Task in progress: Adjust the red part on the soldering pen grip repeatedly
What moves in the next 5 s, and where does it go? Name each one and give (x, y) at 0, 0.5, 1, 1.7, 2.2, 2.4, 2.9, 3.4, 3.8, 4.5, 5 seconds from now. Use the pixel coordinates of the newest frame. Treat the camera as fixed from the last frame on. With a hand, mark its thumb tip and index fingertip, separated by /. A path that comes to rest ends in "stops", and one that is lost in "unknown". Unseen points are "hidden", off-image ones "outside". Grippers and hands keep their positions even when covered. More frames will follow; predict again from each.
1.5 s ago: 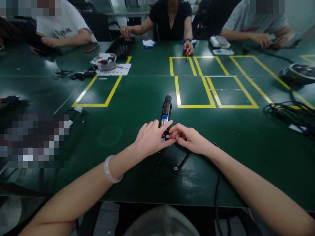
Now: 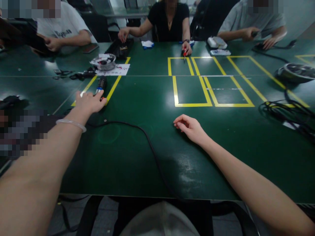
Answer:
black corded soldering pen with blue label and red part: (99, 91) (103, 92) (138, 113) (160, 122) (160, 122) (160, 122) (160, 122) (160, 122) (160, 122) (159, 122) (128, 106)
left hand: (109, 99)/(102, 93) (111, 100)/(107, 94) (143, 125)/(143, 112) (168, 146)/(166, 124) (168, 145)/(166, 124) (168, 145)/(166, 124) (167, 145)/(166, 124) (167, 145)/(166, 124) (168, 145)/(166, 124) (164, 141)/(165, 124) (135, 120)/(132, 107)
right hand: (178, 124)/(174, 124) (178, 124)/(174, 124) (173, 128)/(168, 126) (167, 139)/(170, 140) (167, 139)/(170, 138) (168, 144)/(170, 139) (170, 144)/(169, 140) (170, 144)/(169, 141) (172, 144)/(167, 140) (172, 140)/(167, 137) (176, 131)/(171, 128)

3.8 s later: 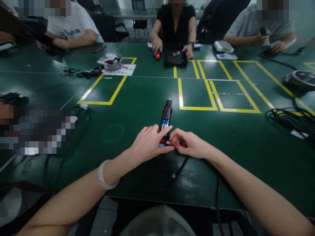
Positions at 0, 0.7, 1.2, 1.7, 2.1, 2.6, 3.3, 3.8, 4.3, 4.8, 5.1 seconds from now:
black corded soldering pen with blue label and red part: (165, 125) (164, 124) (133, 107) (101, 93) (97, 92) (102, 95) (157, 120) (168, 123) stops
left hand: (172, 148)/(171, 127) (168, 143)/(169, 127) (140, 121)/(137, 108) (111, 101)/(102, 94) (109, 100)/(100, 93) (109, 100)/(104, 96) (165, 133)/(163, 121) (175, 139)/(174, 126) (174, 146)/(173, 126) stops
right hand: (177, 148)/(171, 143) (177, 143)/(171, 140) (181, 134)/(176, 130) (180, 134)/(176, 132) (179, 134)/(175, 134) (179, 134)/(174, 134) (174, 139)/(167, 135) (174, 142)/(170, 138) (171, 139)/(178, 140) (172, 136)/(177, 139) (174, 141)/(174, 138)

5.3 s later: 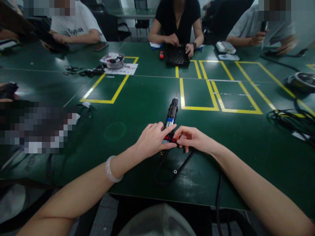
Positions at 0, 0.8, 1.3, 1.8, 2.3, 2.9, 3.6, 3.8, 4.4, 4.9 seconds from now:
black corded soldering pen with blue label and red part: (170, 122) (170, 122) (170, 122) (168, 123) (139, 105) (105, 91) (106, 91) (114, 95) (157, 117) (170, 124)
left hand: (175, 145)/(175, 126) (176, 145)/(175, 125) (176, 144)/(175, 125) (171, 140)/(173, 124) (145, 118)/(142, 105) (114, 98)/(108, 90) (114, 98)/(109, 92) (121, 103)/(118, 95) (162, 132)/(163, 118) (175, 145)/(175, 124)
right hand: (176, 142)/(175, 139) (177, 144)/(176, 140) (179, 144)/(173, 136) (180, 140)/(174, 134) (183, 129)/(181, 125) (182, 129)/(179, 127) (182, 129)/(179, 127) (182, 129)/(179, 126) (178, 135)/(173, 133) (174, 141)/(174, 141)

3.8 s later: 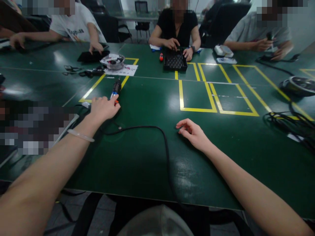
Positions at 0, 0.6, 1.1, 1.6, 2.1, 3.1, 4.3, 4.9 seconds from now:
black corded soldering pen with blue label and red part: (114, 96) (157, 118) (169, 124) (170, 124) (170, 124) (170, 125) (169, 124) (135, 104)
left hand: (121, 103)/(118, 96) (161, 132)/(162, 118) (174, 146)/(174, 125) (173, 148)/(174, 126) (174, 148)/(174, 126) (173, 148)/(174, 126) (171, 143)/(173, 125) (140, 116)/(138, 103)
right hand: (180, 130)/(178, 127) (176, 136)/(172, 133) (173, 142)/(173, 141) (173, 137)/(177, 140) (174, 144)/(174, 140) (175, 147)/(176, 145) (183, 133)/(180, 131) (184, 129)/(181, 128)

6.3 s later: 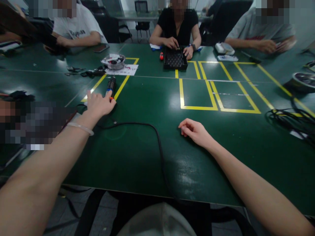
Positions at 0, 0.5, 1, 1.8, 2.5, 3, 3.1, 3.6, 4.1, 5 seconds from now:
black corded soldering pen with blue label and red part: (109, 92) (142, 107) (169, 119) (168, 119) (169, 118) (170, 119) (170, 119) (169, 118) (167, 117) (102, 91)
left hand: (116, 101)/(111, 93) (149, 119)/(146, 107) (174, 136)/(174, 119) (175, 139)/(174, 120) (175, 141)/(174, 120) (175, 140)/(173, 120) (175, 140)/(173, 120) (175, 140)/(173, 120) (170, 135)/(170, 118) (114, 98)/(104, 90)
right hand: (182, 128)/(179, 129) (182, 127)/(179, 125) (177, 136)/(169, 131) (177, 131)/(179, 133) (175, 139)/(176, 136) (176, 138)/(176, 136) (176, 138)/(176, 136) (179, 139)/(173, 133) (182, 133)/(177, 127) (185, 124)/(183, 123)

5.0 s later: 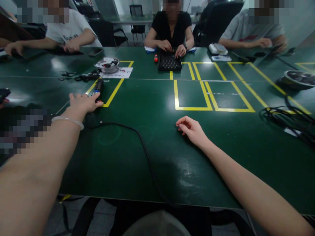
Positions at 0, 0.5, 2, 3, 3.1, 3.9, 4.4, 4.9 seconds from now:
black corded soldering pen with blue label and red part: (95, 95) (94, 94) (167, 122) stops
left hand: (107, 102)/(98, 94) (109, 101)/(96, 95) (171, 138)/(170, 122) (170, 140)/(168, 137) (170, 141)/(168, 137) (167, 139)/(168, 137) (166, 140)/(169, 135) (164, 136)/(168, 137)
right hand: (179, 126)/(177, 125) (178, 126)/(176, 126) (171, 139)/(170, 137) (170, 136)/(171, 135) (170, 136)/(171, 135) (171, 135)/(171, 133) (170, 137)/(172, 135) (170, 131)/(173, 134)

